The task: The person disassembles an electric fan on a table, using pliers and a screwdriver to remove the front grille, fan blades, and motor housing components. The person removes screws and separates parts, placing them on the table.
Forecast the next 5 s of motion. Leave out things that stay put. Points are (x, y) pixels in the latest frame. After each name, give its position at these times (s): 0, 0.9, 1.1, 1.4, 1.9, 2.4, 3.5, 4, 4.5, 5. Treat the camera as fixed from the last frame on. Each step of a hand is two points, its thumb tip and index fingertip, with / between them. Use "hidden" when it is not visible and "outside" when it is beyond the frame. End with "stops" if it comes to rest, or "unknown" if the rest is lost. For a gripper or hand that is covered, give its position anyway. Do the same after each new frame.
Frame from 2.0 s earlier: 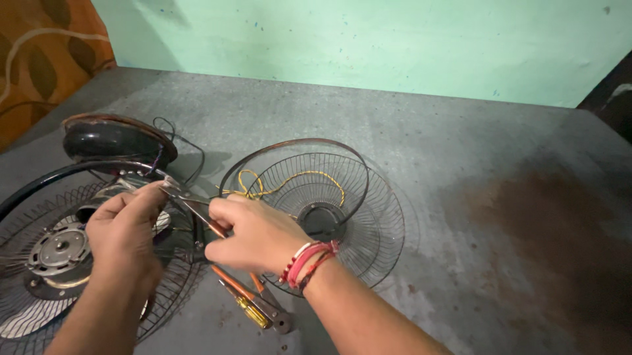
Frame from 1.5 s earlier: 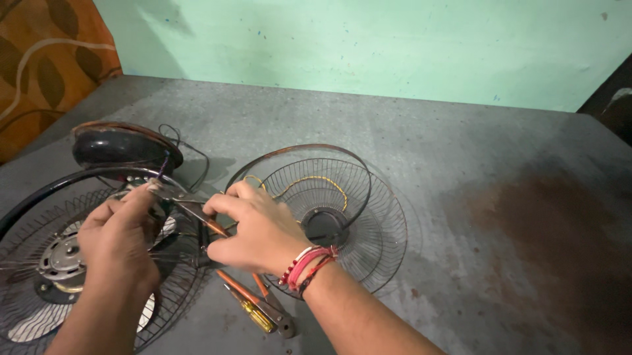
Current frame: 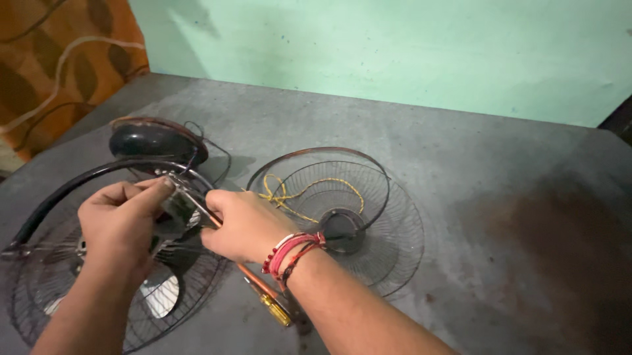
pliers with worn orange-black handles: (200, 206) (60, 242) (30, 246) (28, 234) outside (28, 187) (52, 208) (47, 195) (60, 192) (43, 168)
small bent metal bracket: (163, 181) outside outside outside outside outside outside outside outside outside
left hand: (165, 184)/(149, 205) (9, 232)/(6, 243) outside outside outside outside outside (9, 186)/outside (13, 195)/(14, 192) (13, 150)/(9, 142)
right hand: (209, 233)/(221, 224) (66, 272)/(75, 266) (41, 280)/(55, 274) (36, 262)/(50, 258) (4, 236)/(16, 227) (46, 212)/(50, 209) (76, 228)/(60, 230) (55, 223)/(65, 226) (78, 220)/(85, 220) (54, 202)/(50, 202)

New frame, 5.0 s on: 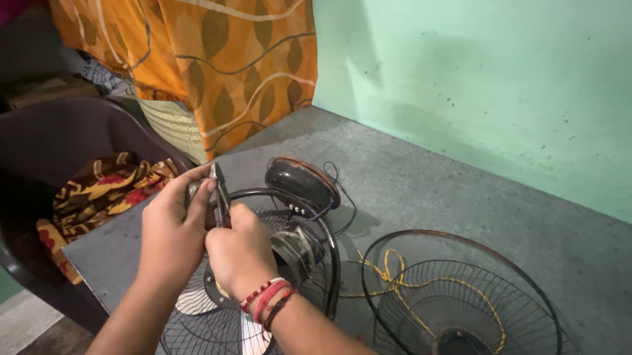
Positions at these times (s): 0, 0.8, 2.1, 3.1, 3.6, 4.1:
pliers with worn orange-black handles: (223, 202) (229, 207) (229, 208) (263, 205) (258, 262) (246, 208)
small bent metal bracket: (196, 187) (191, 193) (189, 218) (212, 226) (202, 233) (209, 257)
left hand: (212, 186)/(211, 175) (205, 196)/(199, 186) (157, 208)/(173, 203) (213, 207)/(220, 213) (198, 214)/(208, 225) (219, 235)/(239, 243)
right hand: (220, 235)/(218, 231) (234, 239)/(233, 238) (214, 228)/(215, 228) (259, 227)/(262, 206) (260, 248)/(249, 248) (224, 232)/(226, 235)

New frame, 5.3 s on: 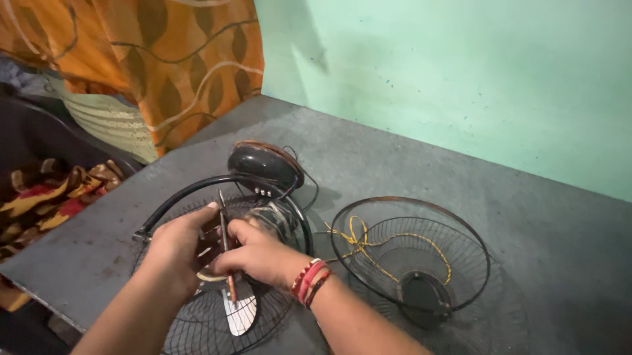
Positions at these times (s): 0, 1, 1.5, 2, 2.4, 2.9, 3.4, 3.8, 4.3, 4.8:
pliers with worn orange-black handles: (225, 239) (227, 218) (236, 212) (238, 212) (240, 208) (232, 213) (149, 243) (89, 245) (95, 247) (101, 250)
small bent metal bracket: (209, 235) (191, 207) (199, 200) (202, 203) (205, 196) (199, 202) (83, 250) (50, 274) (138, 238) (231, 215)
left hand: (211, 206)/(219, 215) (192, 200)/(199, 204) (200, 198)/(207, 197) (203, 195)/(211, 191) (206, 191)/(186, 171) (199, 194)/(182, 182) (76, 234)/(86, 236) (47, 245)/(58, 246) (118, 221)/(123, 228) (220, 201)/(222, 206)
right hand: (213, 266)/(215, 250) (244, 256)/(246, 229) (250, 249)/(254, 209) (249, 249)/(254, 209) (251, 240)/(255, 204) (242, 247)/(242, 216) (157, 267)/(170, 239) (86, 274)/(100, 259) (139, 260)/(157, 240) (228, 228)/(231, 225)

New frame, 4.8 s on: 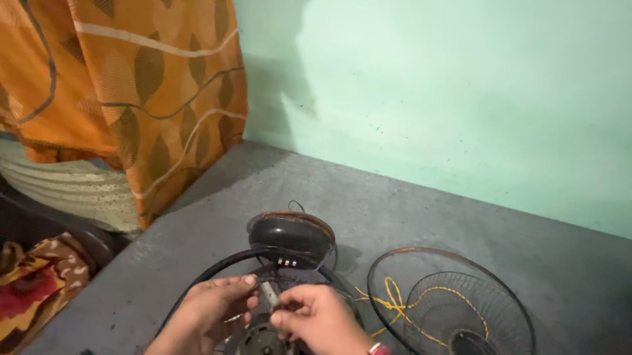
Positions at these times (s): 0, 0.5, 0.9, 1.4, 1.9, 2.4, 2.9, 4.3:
small bent metal bracket: (270, 297) (264, 317) (265, 330) (263, 330) (260, 327) (269, 336) (260, 330) (257, 327)
left hand: (251, 280)/(251, 284) (253, 294)/(252, 297) (249, 304)/(247, 310) (251, 304)/(249, 309) (250, 312)/(243, 318) (250, 319)/(249, 327) stops
right hand: (276, 317)/(275, 311) (281, 348)/(287, 339) outside/(284, 351) outside/(282, 349) outside (292, 343)/(292, 329) outside/(262, 329) (262, 344)/(259, 329)

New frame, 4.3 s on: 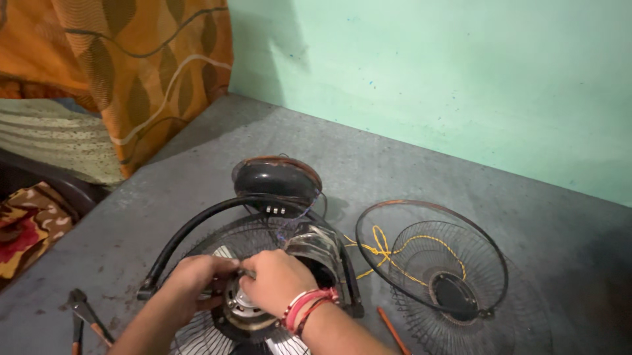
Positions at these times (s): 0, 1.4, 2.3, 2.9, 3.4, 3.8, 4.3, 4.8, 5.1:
small bent metal bracket: (240, 270) (252, 281) (293, 254) (367, 333) (362, 341) (363, 347) (360, 347) (370, 345) (377, 350)
pincers with long orange handles: (395, 337) (395, 337) (395, 337) (395, 337) (395, 337) (427, 325) (489, 326) outside outside
left hand: (232, 263)/(234, 269) (240, 271)/(235, 267) (291, 249)/(297, 256) (365, 335)/(358, 332) outside/(344, 353) outside/(340, 346) outside/(349, 346) (367, 354)/(355, 346) (371, 354)/(363, 348)
right hand: (245, 283)/(242, 270) (257, 303)/(262, 290) (303, 248)/(304, 266) (368, 319)/(375, 336) outside/(436, 324) (423, 340)/(431, 330) (471, 305)/(482, 292) outside outside

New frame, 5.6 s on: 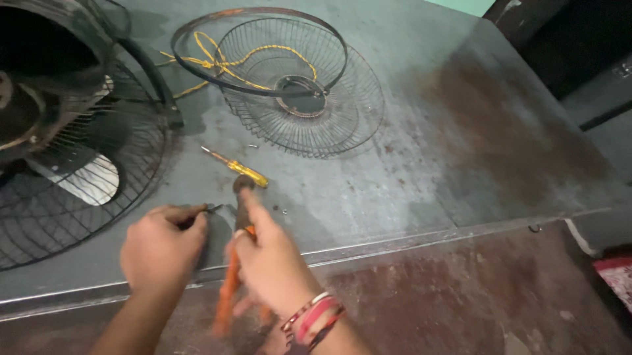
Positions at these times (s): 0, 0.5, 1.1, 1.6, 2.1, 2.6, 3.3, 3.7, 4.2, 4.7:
small bent metal bracket: (211, 209) (213, 214) (207, 206) (208, 207) (206, 204) (209, 207) (206, 204) (229, 176) (227, 161) outside
pincers with long orange handles: (244, 232) (241, 225) (230, 229) (225, 234) (219, 225) (223, 222) (271, 218) (327, 187) (346, 196) hidden
left hand: (202, 219)/(197, 212) (202, 221)/(199, 215) (198, 213)/(190, 207) (201, 213)/(192, 208) (202, 212)/(194, 206) (204, 213)/(196, 210) (198, 209)/(186, 205) (224, 185)/(214, 183) (223, 161)/(213, 157) outside
right hand: (242, 245)/(248, 202) (258, 237)/(254, 224) (219, 233)/(219, 208) (228, 236)/(222, 223) (226, 242)/(221, 216) (230, 244)/(229, 208) (262, 226)/(259, 190) (330, 199)/(324, 177) (279, 148)/(279, 141) outside

